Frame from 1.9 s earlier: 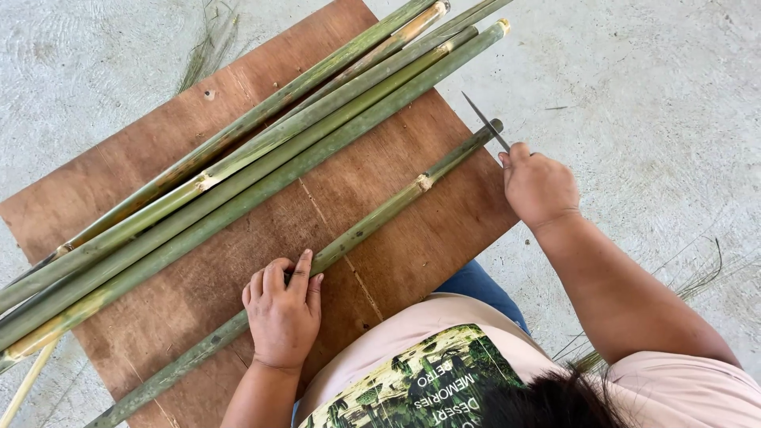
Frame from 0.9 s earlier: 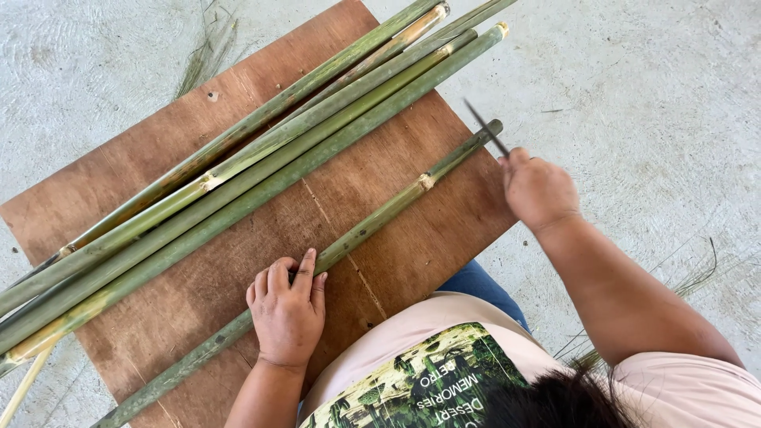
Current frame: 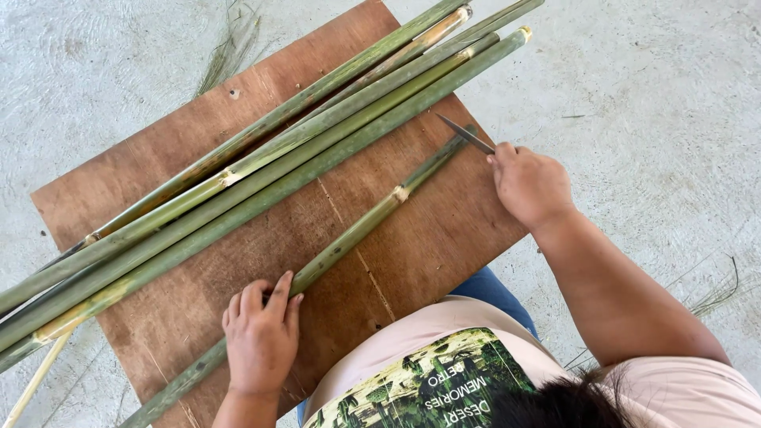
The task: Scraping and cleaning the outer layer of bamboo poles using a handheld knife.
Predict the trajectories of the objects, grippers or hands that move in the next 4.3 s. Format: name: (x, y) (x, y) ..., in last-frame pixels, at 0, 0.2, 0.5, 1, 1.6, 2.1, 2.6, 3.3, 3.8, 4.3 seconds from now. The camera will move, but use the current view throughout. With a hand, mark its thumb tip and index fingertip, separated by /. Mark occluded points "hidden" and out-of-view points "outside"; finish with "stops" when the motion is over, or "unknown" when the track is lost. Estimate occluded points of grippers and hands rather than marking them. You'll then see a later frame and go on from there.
green bamboo pole: (301, 281) (301, 282) (316, 262) (317, 262) (320, 256) (324, 254) (325, 256) stops
knife with yellow handle: (489, 150) (482, 155) (455, 168) (482, 152) (497, 128) (490, 134) (488, 138) (495, 136) (499, 143) (472, 158)
left hand: (299, 299)/(286, 275) (309, 296)/(289, 270) (320, 273)/(311, 247) (322, 274)/(308, 250) (325, 267)/(314, 242) (328, 270)/(315, 245) (329, 270)/(318, 244) (330, 272)/(317, 248) stops
right hand: (491, 158)/(501, 159) (483, 165)/(497, 170) (462, 178)/(475, 182) (483, 163)/(495, 169) (497, 132)/(512, 146) (494, 136)/(507, 152) (493, 144)/(506, 156) (494, 141)/(508, 155) (498, 153)/(512, 156) (492, 177)/(491, 162)

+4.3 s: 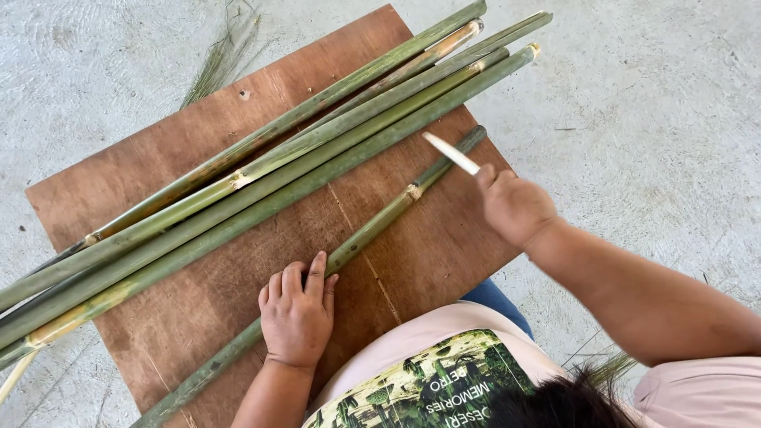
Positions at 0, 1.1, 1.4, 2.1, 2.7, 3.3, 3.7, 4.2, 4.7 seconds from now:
knife with yellow handle: (474, 169) (466, 187) (466, 180) (472, 171) (450, 184) (442, 196) (466, 171) (456, 178) (431, 201)
right hand: (494, 188)/(493, 173) (491, 197)/(491, 190) (482, 199)/(484, 195) (487, 200)/(488, 188) (473, 206)/(470, 198) (475, 208)/(471, 194) (481, 200)/(478, 192) (478, 195)/(477, 190) (457, 218)/(455, 208)

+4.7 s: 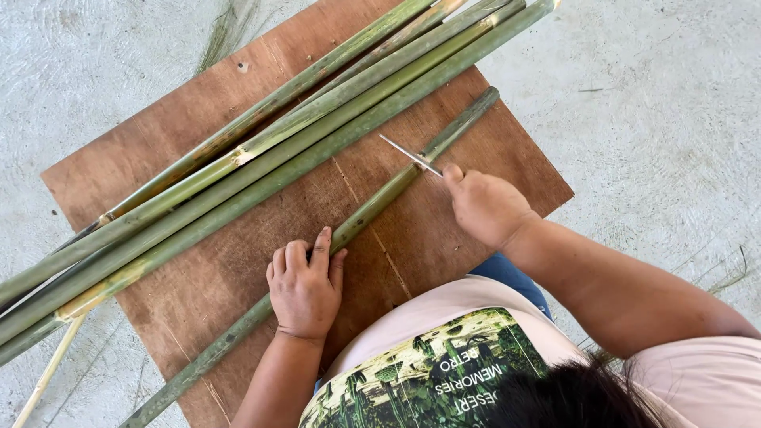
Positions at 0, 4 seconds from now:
green bamboo pole: (338, 239) (305, 333)
knife with yellow handle: (438, 172) (364, 182)
left hand: (343, 252)/(327, 229) outside
right hand: (465, 189)/(463, 178) (363, 184)/(380, 178)

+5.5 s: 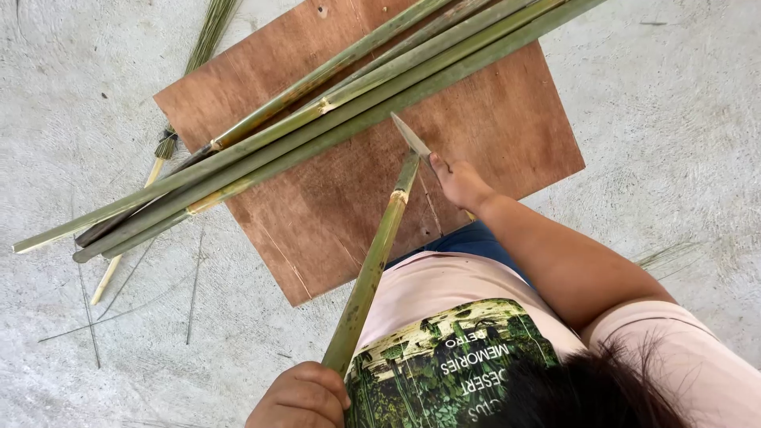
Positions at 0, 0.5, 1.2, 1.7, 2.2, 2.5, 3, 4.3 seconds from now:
knife with yellow handle: (429, 156) (430, 160) (436, 160) (435, 166) (438, 169) (436, 165) (435, 172) (431, 189)
right hand: (433, 158)/(440, 181) (434, 158)/(441, 174) (437, 167)/(444, 191) (437, 168)/(446, 195) (438, 170)/(438, 188) (437, 173)/(436, 187) (440, 174)/(449, 182) (435, 189)/(445, 194)

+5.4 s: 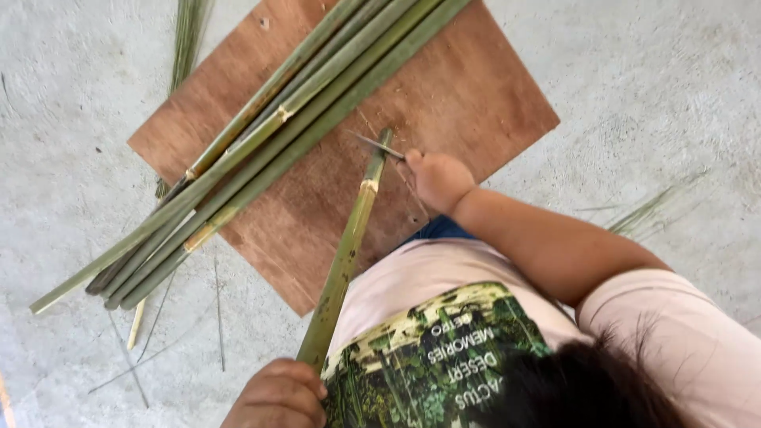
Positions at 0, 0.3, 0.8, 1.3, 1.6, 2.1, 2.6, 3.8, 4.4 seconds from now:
knife with yellow handle: (402, 157) (406, 149) (405, 151) (401, 171) (396, 186) (402, 166) (399, 178) (401, 160) (400, 160)
left hand: outside/(305, 426) (304, 426)/(309, 425) outside/(313, 426) outside outside outside outside outside outside
right hand: (402, 173)/(412, 171) (411, 173)/(418, 171) (411, 172)/(415, 169) (412, 179)/(420, 176) (405, 192)/(410, 186) (412, 170)/(419, 166) (412, 180)/(420, 177) (418, 174)/(420, 168) (419, 177)/(417, 168)

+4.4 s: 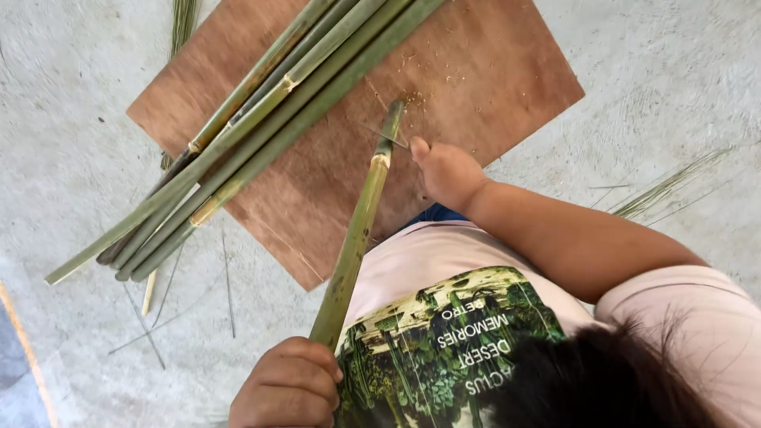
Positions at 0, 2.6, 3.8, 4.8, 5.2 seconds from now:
green bamboo pole: (345, 273) (344, 276) (408, 268) (417, 281) (417, 274)
knife with yellow handle: (407, 147) outside (488, 182) (477, 204) (478, 187)
left hand: outside/(316, 424) (293, 392)/(288, 393) (348, 382)/(337, 397) (392, 410)/(378, 402) (379, 418)/(363, 401)
right hand: (426, 164)/(424, 156) outside/(732, 183) (496, 190)/(487, 205) (471, 212)/(482, 205) (473, 191)/(486, 184)

